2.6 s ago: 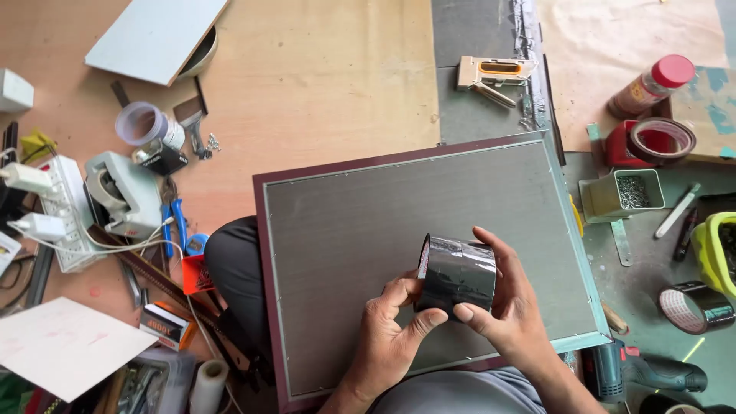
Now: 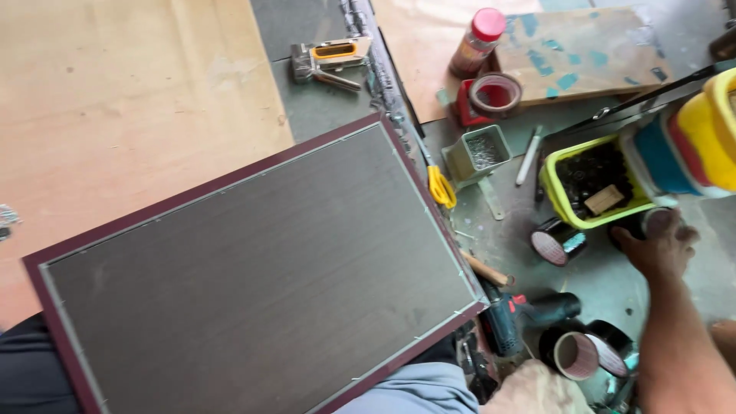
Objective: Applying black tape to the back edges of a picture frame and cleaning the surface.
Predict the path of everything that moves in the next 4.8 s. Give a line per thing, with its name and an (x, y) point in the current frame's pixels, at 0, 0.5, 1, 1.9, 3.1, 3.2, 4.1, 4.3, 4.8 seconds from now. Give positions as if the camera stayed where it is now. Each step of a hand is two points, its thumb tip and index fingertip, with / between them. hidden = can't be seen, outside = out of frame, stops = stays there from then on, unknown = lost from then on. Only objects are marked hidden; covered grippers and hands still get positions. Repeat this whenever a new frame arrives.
wide black tape roll: (644, 227) (629, 221) (647, 238) (647, 238) hidden hidden hidden hidden hidden
medium black tape roll: (558, 243) (558, 243) (589, 250) (584, 274) (584, 274) (584, 274) hidden hidden hidden
narrow black tape roll: (609, 345) (609, 345) (609, 345) (619, 330) outside (297, 405) outside outside outside
right hand: (615, 238)/(684, 209) (602, 244)/(614, 247) (586, 262)/(602, 259) (604, 336)/(602, 321) (344, 351)/(320, 378) (314, 376)/(306, 373) (350, 328)/(327, 351) (349, 324)/(326, 344) (348, 324)/(325, 344)

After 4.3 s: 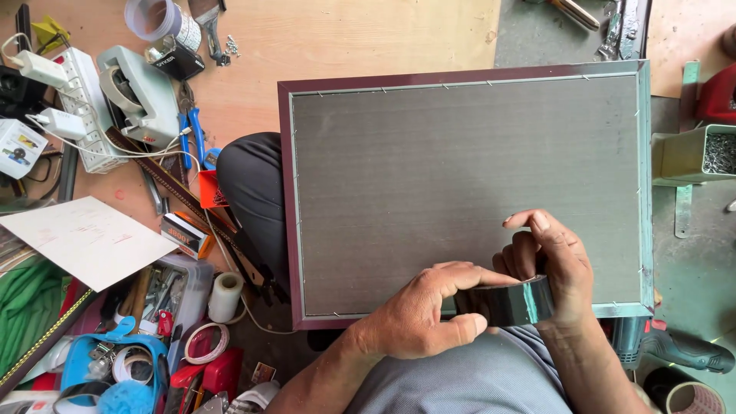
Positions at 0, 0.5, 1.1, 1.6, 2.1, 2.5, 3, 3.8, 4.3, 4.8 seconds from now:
narrow black tape roll: (506, 301) (497, 302) (512, 271) (487, 288) (493, 294) (492, 294) (500, 294) (449, 240) (446, 240) (451, 246)
left hand: (474, 329)/(516, 292) (471, 328)/(497, 300) (466, 283)/(469, 259) (463, 311)/(489, 280) (481, 328)/(489, 303) (472, 329)/(484, 303) (465, 324)/(495, 298) (472, 288)/(467, 251) (461, 272)/(467, 244) (452, 279)/(462, 247)
right hand: (544, 218)/(511, 226) (541, 217)/(506, 226) (562, 233)/(564, 223) (555, 232)/(525, 213) (543, 248)/(509, 264) (535, 248)/(506, 263) (543, 235)/(508, 248) (495, 274)/(505, 250) (495, 263)/(500, 252) (492, 301)/(493, 293)

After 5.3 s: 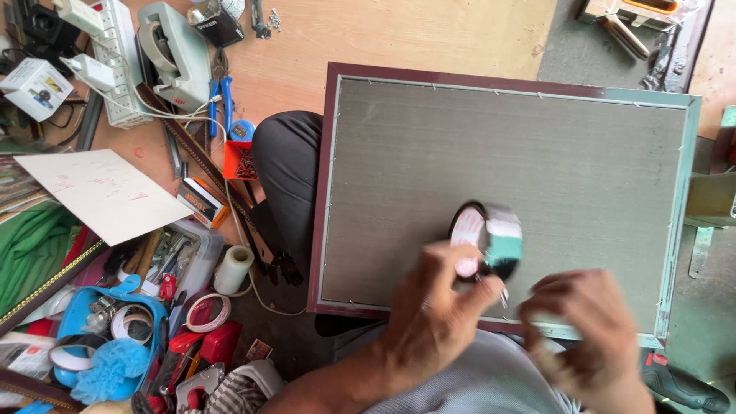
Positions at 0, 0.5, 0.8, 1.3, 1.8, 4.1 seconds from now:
maroon picture frame with grey backing: (501, 206) (510, 211) (511, 225) (492, 200) (478, 201) (478, 201)
narrow black tape roll: (485, 243) (477, 202) (479, 200) (454, 230) (453, 222) hidden
left hand: (487, 280)/(498, 279) (449, 176)/(438, 173) (448, 177)/(436, 175) (417, 199)/(412, 198) (415, 202)/(410, 200) (325, 52)/(325, 65)
right hand: (534, 315)/(541, 309) (678, 239)/(663, 246) (662, 232)/(654, 230) (376, 61)/(386, 29) (718, 93)/(716, 88) unknown

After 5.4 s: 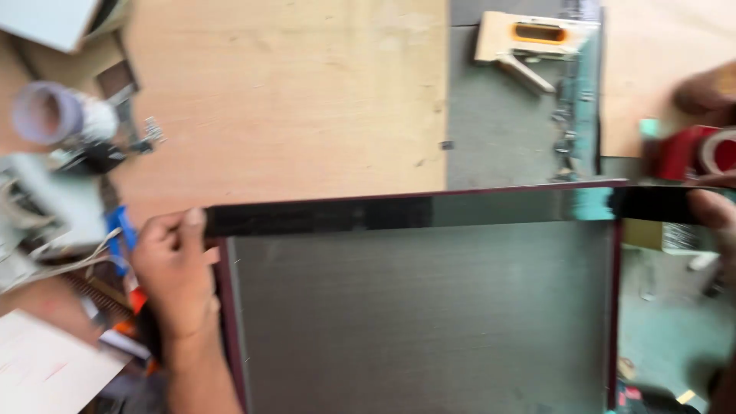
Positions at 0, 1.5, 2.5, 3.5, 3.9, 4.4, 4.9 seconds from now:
long strip of black tape: (431, 210) (418, 215) (390, 221) (386, 206) (406, 202) (392, 184) (374, 179)
left hand: (193, 213)/(195, 219) (209, 216)/(206, 208) (197, 197)/(223, 210) (232, 210)/(232, 206) (227, 201)/(229, 201) (220, 198)/(217, 198) (208, 196)/(209, 194)

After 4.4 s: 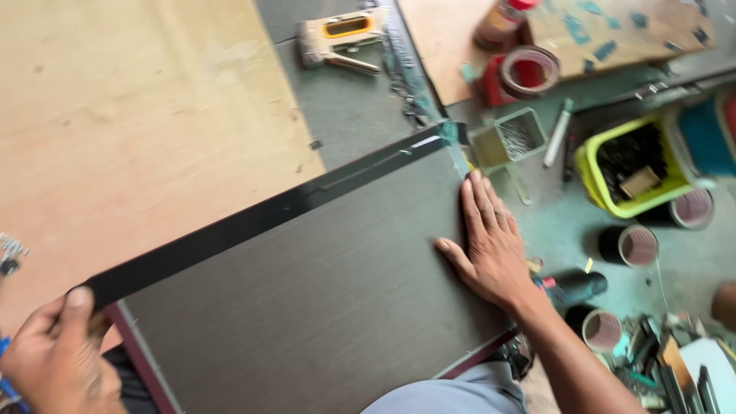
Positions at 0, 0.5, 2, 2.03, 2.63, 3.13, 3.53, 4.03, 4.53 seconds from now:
white utility knife: (558, 133) (558, 133) hidden hidden (281, 320) (289, 272) (232, 258) (128, 285) (117, 324)
long strip of black tape: (276, 210) (268, 214) (269, 214) (269, 212) (259, 211) (270, 202) (273, 200) (273, 204) (271, 206)
left hand: (84, 296)/(82, 298) (71, 302)/(71, 299) (38, 296)/(42, 289) (37, 296)/(41, 288) (20, 298)/(32, 292) (33, 292)/(36, 286) (33, 291)/(41, 286) (26, 297)/(35, 290) (23, 299)/(36, 295)
right hand: (442, 232)/(479, 174) (515, 272)/(510, 242) unknown

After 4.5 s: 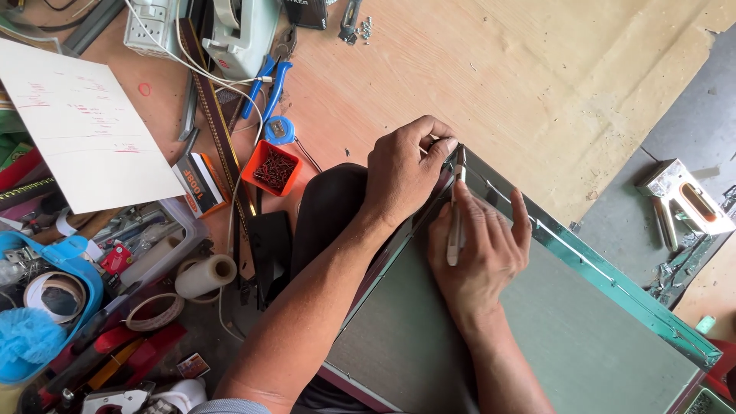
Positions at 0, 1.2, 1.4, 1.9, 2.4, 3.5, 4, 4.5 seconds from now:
maroon picture frame with grey backing: (500, 328) (500, 328) (500, 328) (500, 328) (500, 328) (436, 300) (406, 266) (382, 240)
white utility knife: (457, 207) (446, 203) (451, 204) (464, 281) (442, 313) stops
long strip of black tape: (587, 259) (583, 260) (588, 261) (588, 261) (588, 261) (502, 222) (457, 185) (420, 154)
left hand: (454, 138)/(449, 141) (451, 142)/(446, 145) (450, 149)/(445, 150) (456, 153)/(455, 157) (490, 231)/(499, 229) (403, 155)/(398, 132) unknown
right hand: (452, 205)/(460, 180) (441, 198)/(450, 178) (446, 198)/(456, 177) (420, 323)/(453, 272) (489, 255)/(552, 207) outside outside outside

